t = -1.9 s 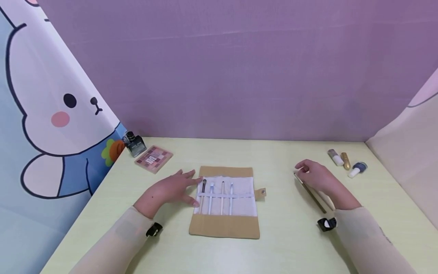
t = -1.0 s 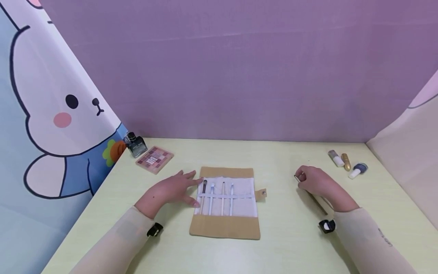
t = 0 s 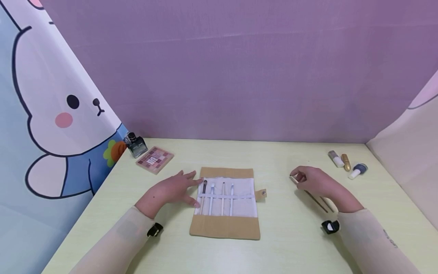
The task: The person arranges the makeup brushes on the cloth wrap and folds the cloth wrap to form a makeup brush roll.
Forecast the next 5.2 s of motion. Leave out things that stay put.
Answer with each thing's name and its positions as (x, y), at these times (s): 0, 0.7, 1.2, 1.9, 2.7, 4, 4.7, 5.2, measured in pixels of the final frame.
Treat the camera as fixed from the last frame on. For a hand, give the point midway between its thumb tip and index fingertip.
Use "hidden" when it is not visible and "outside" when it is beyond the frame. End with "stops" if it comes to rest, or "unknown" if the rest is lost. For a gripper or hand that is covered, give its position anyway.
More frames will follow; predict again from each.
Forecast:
olive-gold makeup brush: (309, 194) (288, 186) (265, 172) (244, 173) (242, 182) (242, 202) stops
right hand: (294, 182) (278, 171) (263, 155) (246, 157) (241, 165) (239, 187) (241, 185) (253, 168)

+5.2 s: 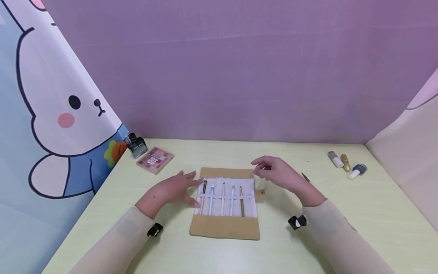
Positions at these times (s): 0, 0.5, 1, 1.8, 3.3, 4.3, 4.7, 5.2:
cream makeup brush with dark pointed tip: (309, 182) (309, 182) (309, 182) (318, 192) (280, 181) (256, 172) (253, 175) (250, 184)
right hand: (253, 168) (280, 161) (301, 167) (307, 181) (275, 166) (257, 161) (252, 165) (249, 170)

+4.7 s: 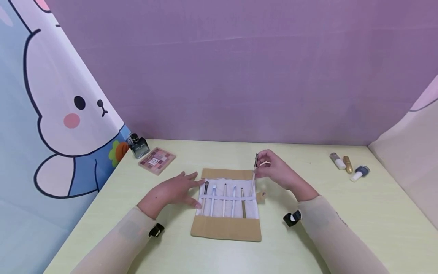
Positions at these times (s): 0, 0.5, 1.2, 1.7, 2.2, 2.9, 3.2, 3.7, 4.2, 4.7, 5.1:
tan cloth brush wrap with white lining: (227, 205) (227, 205) (227, 205) (227, 205) (227, 205) (227, 205) (227, 205) (226, 204) (228, 199) (227, 194) (226, 189)
cream makeup brush with dark pointed tip: (254, 176) (252, 185) (250, 194) (248, 199) (249, 202) (244, 177) stops
right hand: (254, 166) (251, 171) (249, 182) (249, 189) (249, 187) (250, 180) (248, 182) (240, 189) (230, 204) (220, 218) (223, 229)

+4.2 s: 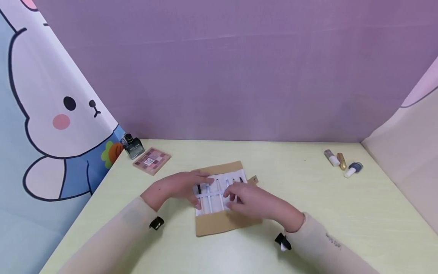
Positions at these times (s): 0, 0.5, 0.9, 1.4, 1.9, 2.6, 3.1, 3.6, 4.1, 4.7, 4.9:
tan cloth brush wrap with white lining: (224, 198) (223, 193) (222, 188) (221, 187) (221, 193) (226, 195) (226, 193) (227, 188) stops
left hand: (206, 194) (207, 193) (208, 194) (205, 196) (194, 209) (196, 220) (193, 215) (198, 198) (200, 187) (200, 192) (200, 191)
right hand: (226, 203) (216, 217) (219, 228) (225, 230) (237, 225) (253, 220) (257, 215) (256, 198) (255, 190) stops

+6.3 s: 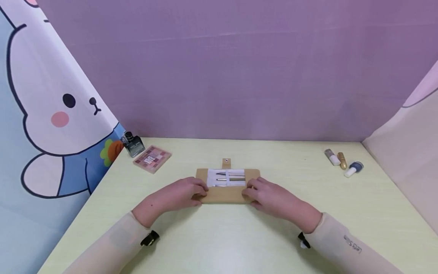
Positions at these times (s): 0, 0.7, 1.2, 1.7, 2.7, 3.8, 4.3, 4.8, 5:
left hand: (201, 201) (201, 200) (206, 184) (207, 179) (209, 178) (218, 185) (221, 177) (223, 181) (223, 183)
right hand: (248, 199) (251, 200) (253, 189) (252, 181) (248, 175) (231, 172) (232, 175) (233, 179) (233, 181)

